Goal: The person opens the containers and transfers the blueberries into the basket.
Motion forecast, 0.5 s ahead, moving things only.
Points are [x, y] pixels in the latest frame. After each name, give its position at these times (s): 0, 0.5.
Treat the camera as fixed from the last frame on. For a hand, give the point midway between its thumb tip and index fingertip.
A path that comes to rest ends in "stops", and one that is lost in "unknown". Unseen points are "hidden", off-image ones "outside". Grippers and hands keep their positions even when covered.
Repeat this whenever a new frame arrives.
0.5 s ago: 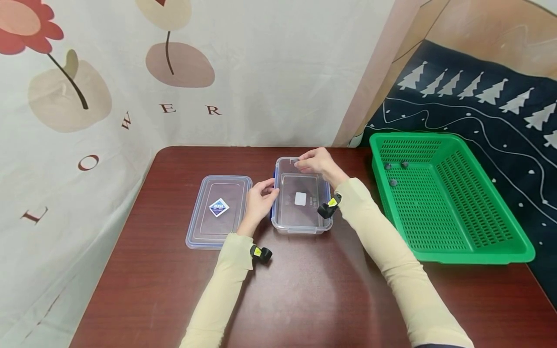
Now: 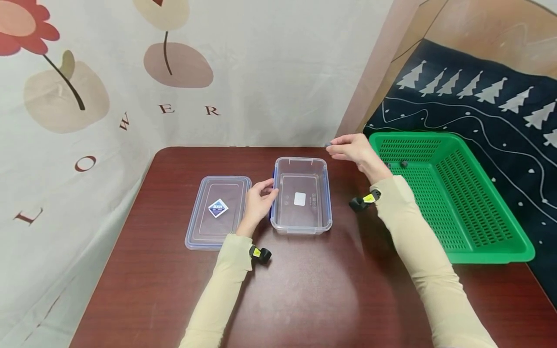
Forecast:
dark blueberry: [328, 145] [385, 143]
right hand: [323, 146] [377, 146]

